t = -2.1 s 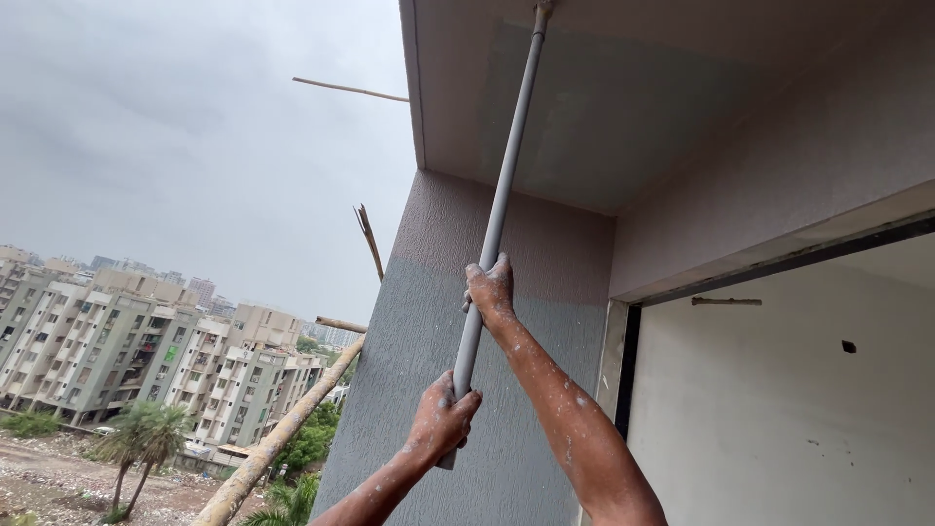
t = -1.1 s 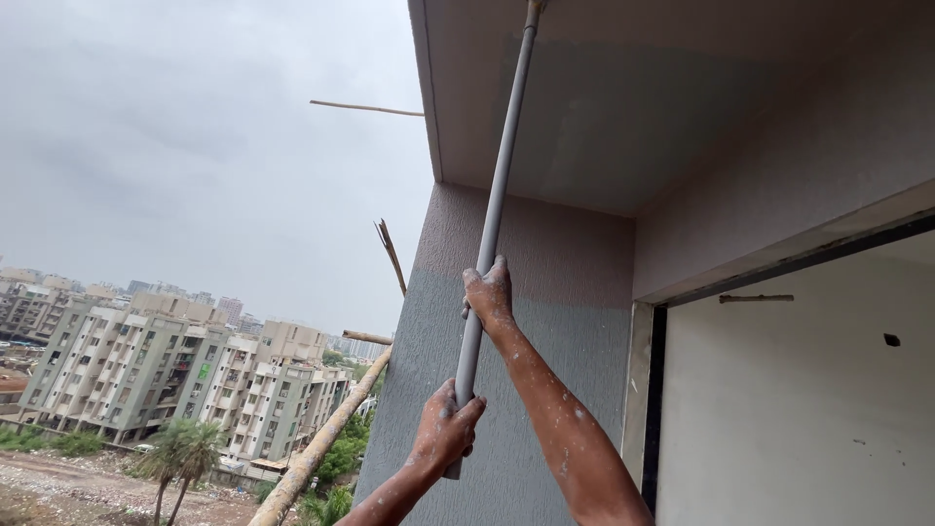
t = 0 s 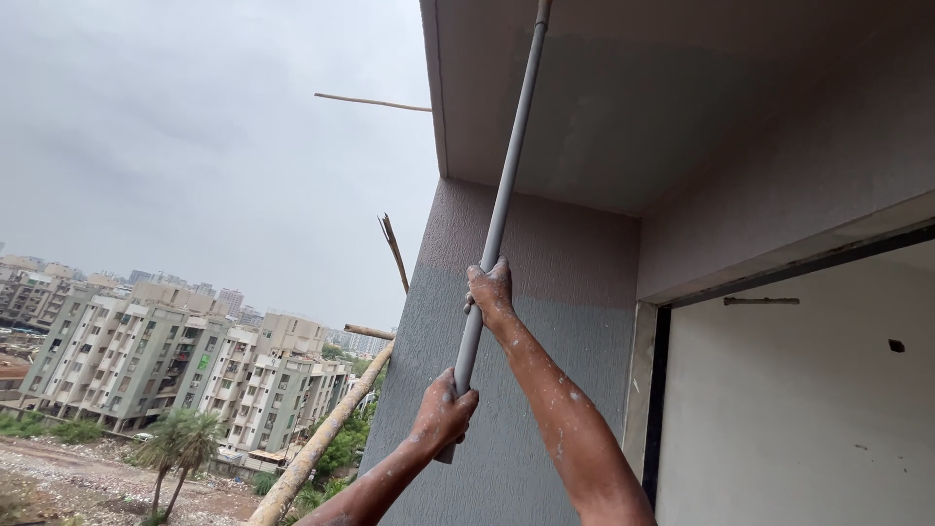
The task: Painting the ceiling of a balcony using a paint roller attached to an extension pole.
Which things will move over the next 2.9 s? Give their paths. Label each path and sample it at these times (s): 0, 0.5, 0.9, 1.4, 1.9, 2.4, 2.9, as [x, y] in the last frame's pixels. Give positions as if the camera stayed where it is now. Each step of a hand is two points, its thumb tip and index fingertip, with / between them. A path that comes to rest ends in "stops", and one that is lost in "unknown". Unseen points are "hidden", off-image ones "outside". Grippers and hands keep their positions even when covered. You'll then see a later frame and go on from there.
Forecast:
paint roller on gray extension pole: [500, 212] [525, 211] [504, 212] [487, 219] [470, 210] [525, 215] [613, 215]
left hand: [475, 395]/[465, 388] [492, 395]/[480, 384] [483, 393]/[475, 389] [463, 400]/[453, 394] [448, 384]/[441, 380] [491, 391]/[482, 383] [567, 382]/[558, 375]
right hand: [471, 268]/[483, 262] [492, 267]/[503, 263] [473, 268]/[494, 254] [458, 266]/[475, 256] [443, 254]/[467, 240] [494, 256]/[509, 248] [578, 254]/[591, 251]

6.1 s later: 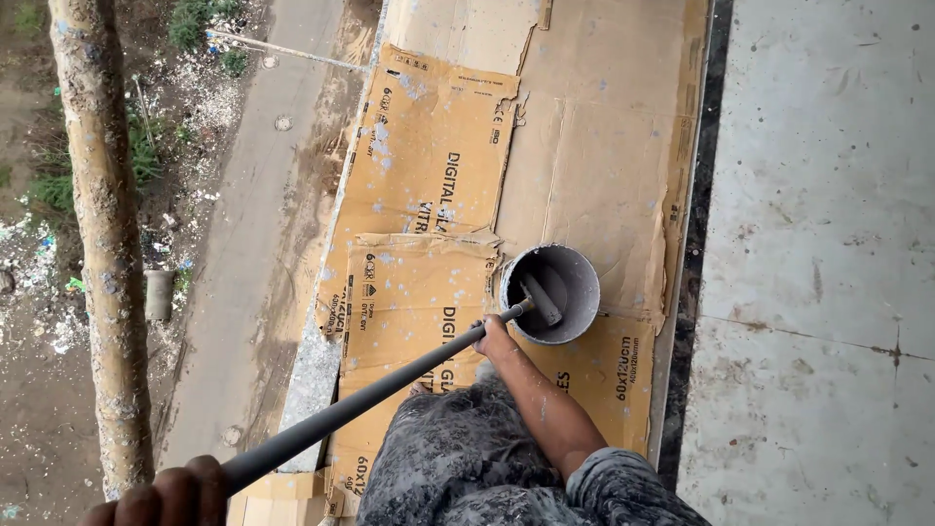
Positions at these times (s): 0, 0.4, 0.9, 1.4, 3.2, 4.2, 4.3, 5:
paint roller on gray extension pole: [402, 378] [420, 388] [419, 381] [384, 410] [599, 196] hidden hidden hidden
right hand: [483, 312]/[481, 317] [480, 326]/[481, 328] [474, 317]/[476, 320] [458, 336]/[459, 339] [479, 198]/[484, 199] unknown

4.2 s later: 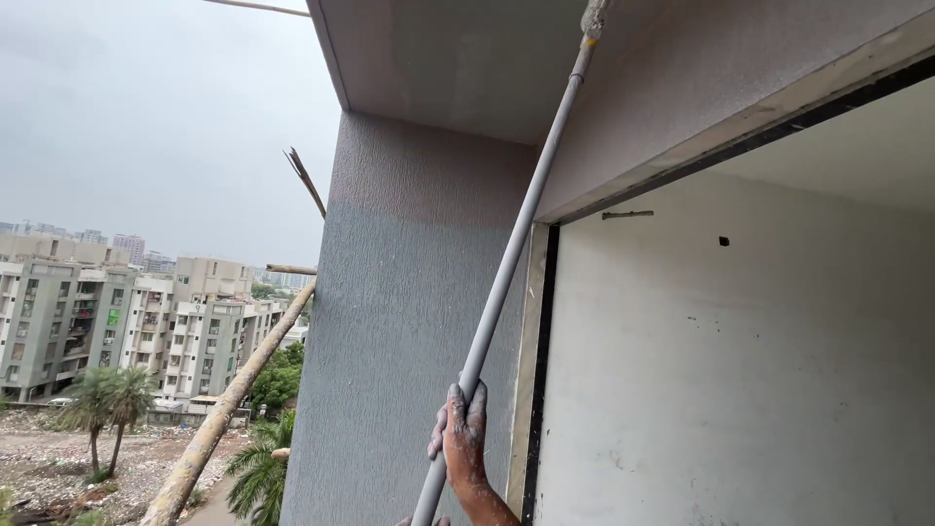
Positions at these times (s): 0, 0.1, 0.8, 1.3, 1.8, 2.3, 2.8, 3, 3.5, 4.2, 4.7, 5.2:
paint roller on gray extension pole: [507, 270] [526, 245] [649, 141] [668, 95] [576, 83] [454, 83] [364, 87] [335, 94] [286, 86] [397, 93] [529, 81] [642, 77]
left hand: [405, 466]/[424, 453] [473, 461]/[456, 460] [611, 325]/[596, 322] [630, 271]/[613, 269] [537, 256]/[526, 255] [425, 264]/[416, 268] [345, 271]/[338, 274] [322, 274]/[314, 281] [291, 275]/[282, 285] [383, 287]/[373, 291] [484, 262]/[470, 260] [589, 238]/[571, 235]
right hand: [454, 389]/[455, 379] [486, 330]/[485, 327] [613, 181]/[620, 188] [628, 132]/[638, 134] [538, 116]/[555, 103] [421, 122]/[441, 106] [332, 129]/[362, 111] [304, 137]/[333, 118] [257, 139]/[286, 117] [365, 142]/[389, 124] [487, 124]/[505, 113] [595, 117]/[610, 109]

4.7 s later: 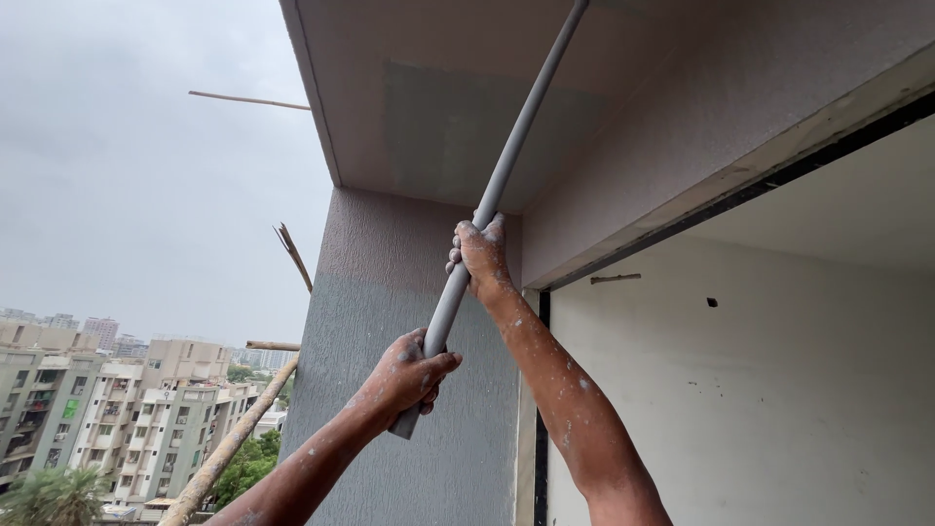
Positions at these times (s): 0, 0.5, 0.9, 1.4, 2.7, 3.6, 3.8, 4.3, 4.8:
paint roller on gray extension pole: [495, 187] [598, 181] [579, 192] [474, 215] [339, 202] [545, 199] [573, 191] [571, 177] [435, 181]
left hand: [458, 360]/[445, 357] [562, 331]/[545, 327] [549, 340]/[531, 333] [453, 376]/[439, 375] [336, 384]/[326, 383] [508, 356]/[496, 347] [536, 339]/[519, 329] [530, 324]/[511, 314] [397, 356]/[380, 348]
right hand: [459, 224]/[475, 213] [559, 215]/[573, 207] [542, 222]/[558, 214] [443, 246]/[463, 231] [312, 245]/[332, 228] [508, 236]/[524, 228] [535, 223]/[551, 216] [531, 208]/[545, 200] [399, 207]/[421, 191]

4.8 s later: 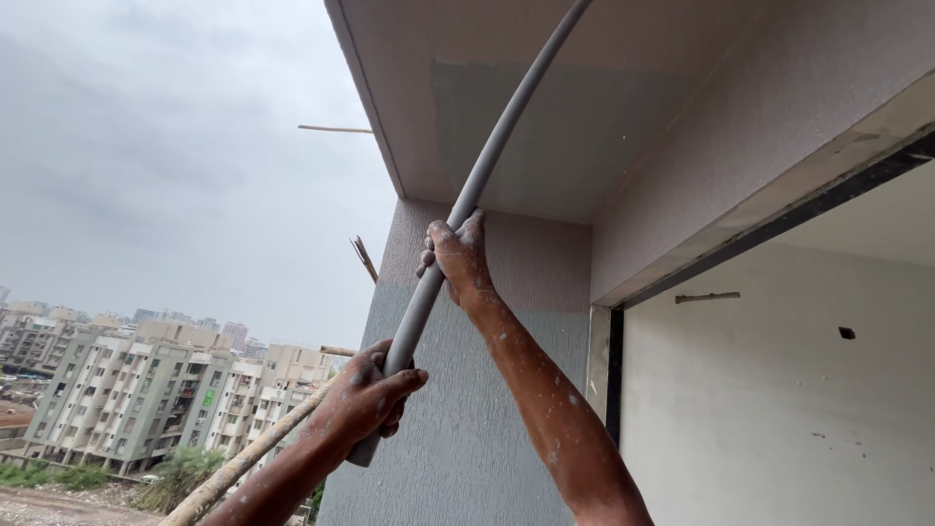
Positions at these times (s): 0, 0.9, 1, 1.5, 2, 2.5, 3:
paint roller on gray extension pole: [467, 199] [374, 199] [391, 198] [472, 214] [574, 204] [632, 170] [517, 188]
left hand: [422, 376]/[410, 366] [352, 390]/[341, 392] [367, 392]/[356, 394] [435, 397]/[425, 393] [519, 386]/[508, 377] [571, 338]/[554, 328] [459, 362]/[446, 348]
right hand: [432, 225]/[458, 209] [341, 242]/[361, 225] [358, 244]/[378, 227] [439, 246]/[458, 233] [532, 243]/[547, 234] [584, 206]/[602, 197] [476, 219]/[501, 204]

